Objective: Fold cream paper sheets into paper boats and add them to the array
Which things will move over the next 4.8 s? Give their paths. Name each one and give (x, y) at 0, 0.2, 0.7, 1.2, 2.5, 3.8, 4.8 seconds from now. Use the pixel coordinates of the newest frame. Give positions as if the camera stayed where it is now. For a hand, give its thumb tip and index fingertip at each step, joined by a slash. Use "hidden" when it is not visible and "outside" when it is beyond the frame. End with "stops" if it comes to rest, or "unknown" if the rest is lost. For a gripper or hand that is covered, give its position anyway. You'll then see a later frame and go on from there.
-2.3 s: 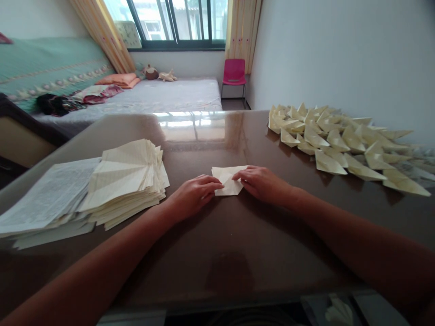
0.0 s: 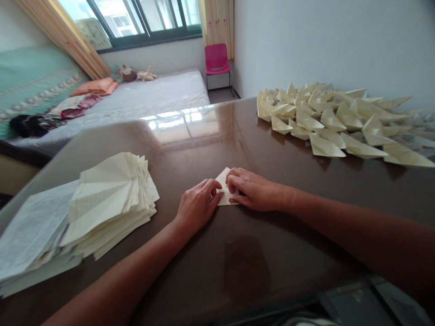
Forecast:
folded cream paper sheet: (225, 187) (225, 187) (224, 187) (224, 186) (222, 201) (223, 202) (226, 200)
left hand: (222, 193)/(219, 192) (222, 194)/(223, 192) (226, 218)/(237, 205) (232, 218)/(240, 204) (216, 216)/(223, 193) (212, 203)/(218, 201) (213, 199)/(224, 192)
right hand: (233, 199)/(233, 196) (232, 199)/(235, 196) (237, 194)/(234, 196) (237, 187)/(232, 191) (229, 186)/(220, 193) (232, 204)/(236, 207) (235, 193)/(235, 195)

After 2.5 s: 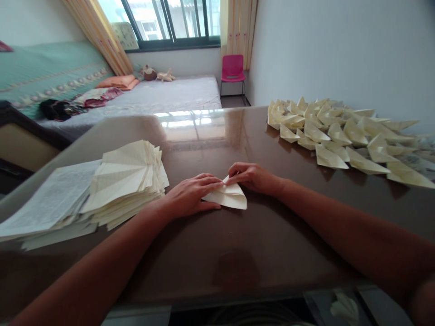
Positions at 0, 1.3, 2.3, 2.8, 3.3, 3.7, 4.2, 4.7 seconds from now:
left hand: (220, 206)/(229, 187) (217, 194)/(223, 194) (219, 191)/(229, 187) (220, 201)/(228, 195) (203, 196)/(210, 195) (217, 202)/(222, 200) (216, 198)/(213, 199) (231, 201)/(226, 197)
right hand: (234, 181)/(226, 186) (236, 198)/(239, 201) (239, 189)/(239, 191) (244, 201)/(234, 197) (256, 205)/(250, 205) (244, 204)/(235, 196) (243, 193)/(250, 191) (242, 191)/(242, 186)

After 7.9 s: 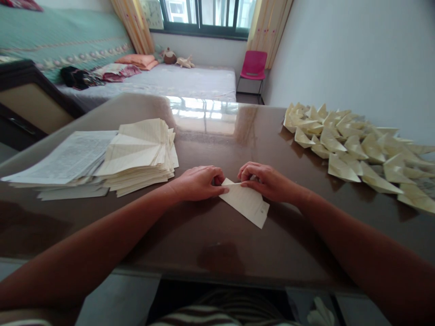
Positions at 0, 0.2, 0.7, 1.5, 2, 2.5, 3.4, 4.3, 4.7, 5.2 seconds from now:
folded cream paper sheet: (245, 201) (245, 201) (246, 200) (248, 197) (251, 199) (253, 199) (253, 199) (257, 199) (253, 199) (248, 200)
left hand: (229, 190)/(220, 187) (228, 187)/(223, 188) (226, 186)/(222, 189) (231, 199)/(230, 194) (242, 210)/(242, 198) (251, 219)/(260, 200) (250, 218)/(259, 201) (250, 215)/(259, 202) (249, 213)/(259, 200) (241, 219)/(245, 199)
right hand: (243, 184)/(246, 186) (243, 183)/(243, 184) (240, 184)/(237, 187) (254, 172)/(248, 172) (244, 182)/(241, 178) (264, 196)/(264, 189) (265, 193)/(263, 191) (262, 195)/(262, 183) (263, 197)/(259, 197) (261, 216)/(259, 203)

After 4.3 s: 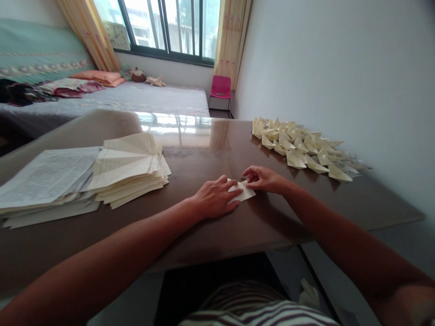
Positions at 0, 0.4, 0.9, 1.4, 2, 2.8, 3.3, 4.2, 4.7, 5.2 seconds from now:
folded cream paper sheet: (243, 190) (240, 191) (236, 191) (232, 191) (231, 186) (233, 188) (234, 188) (235, 186) (236, 177) (228, 184)
left hand: (239, 202)/(244, 192) (238, 201)/(244, 190) (233, 207)/(233, 191) (221, 204)/(225, 199) (224, 198)/(221, 202) (219, 192)/(223, 186) (230, 202)/(238, 194) (230, 202)/(235, 198) (233, 188)/(230, 192) (233, 182)/(229, 176)
right hand: (245, 187)/(244, 178) (247, 188)/(244, 189) (247, 201)/(245, 193) (245, 193)/(245, 194) (246, 186)/(247, 191) (244, 184)/(242, 183) (246, 185)/(244, 187) (252, 191)/(250, 192) (247, 179)/(246, 185) (241, 178)/(243, 180)

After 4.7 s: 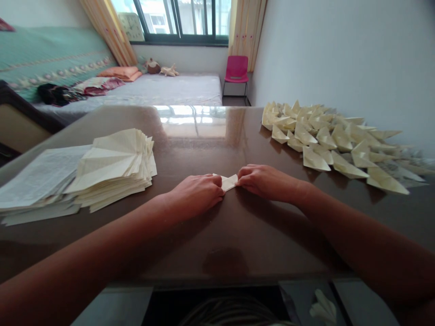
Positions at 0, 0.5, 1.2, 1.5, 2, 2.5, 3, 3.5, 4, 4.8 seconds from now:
folded cream paper sheet: (228, 182) (220, 189) (222, 188) (221, 188) (226, 181) (237, 177) (230, 181) (231, 181) (232, 184) (227, 179)
left hand: (222, 196)/(220, 200) (226, 186)/(223, 178) (229, 178)/(224, 179) (230, 179)/(229, 179) (224, 182)/(226, 164) (220, 181)/(221, 173) (221, 178)/(224, 178) (225, 183)/(225, 184) (227, 184)/(226, 185) (222, 180)/(222, 185)
right hand: (242, 185)/(241, 192) (236, 183)/(239, 185) (234, 181)/(234, 185) (233, 180)/(235, 186) (241, 181)/(243, 185) (242, 172)/(247, 172) (233, 182)/(227, 177) (233, 182)/(228, 177) (233, 180)/(232, 181) (233, 179)/(231, 181)

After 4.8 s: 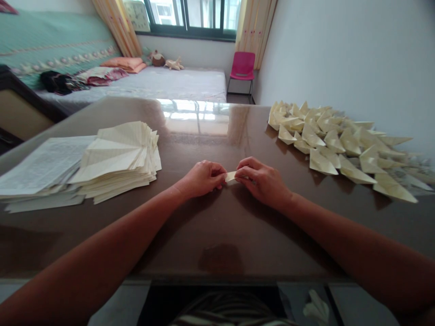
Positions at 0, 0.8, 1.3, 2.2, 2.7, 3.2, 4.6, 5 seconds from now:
folded cream paper sheet: (233, 177) (234, 178) (237, 172) (237, 166) (237, 173) (237, 178) (233, 161) (235, 162)
left hand: (227, 178)/(227, 183) (227, 179)/(229, 180) (232, 183)/(234, 181) (233, 181)/(234, 180) (227, 184)/(230, 185) (233, 183)/(233, 176) (224, 170)/(220, 173) (222, 165)/(221, 164)
right hand: (239, 178)/(237, 180) (239, 180)/(231, 178) (237, 181)/(230, 181) (237, 180)/(234, 184) (236, 178)/(232, 180) (236, 173)/(237, 174) (249, 161)/(245, 163) (248, 163)/(257, 174)

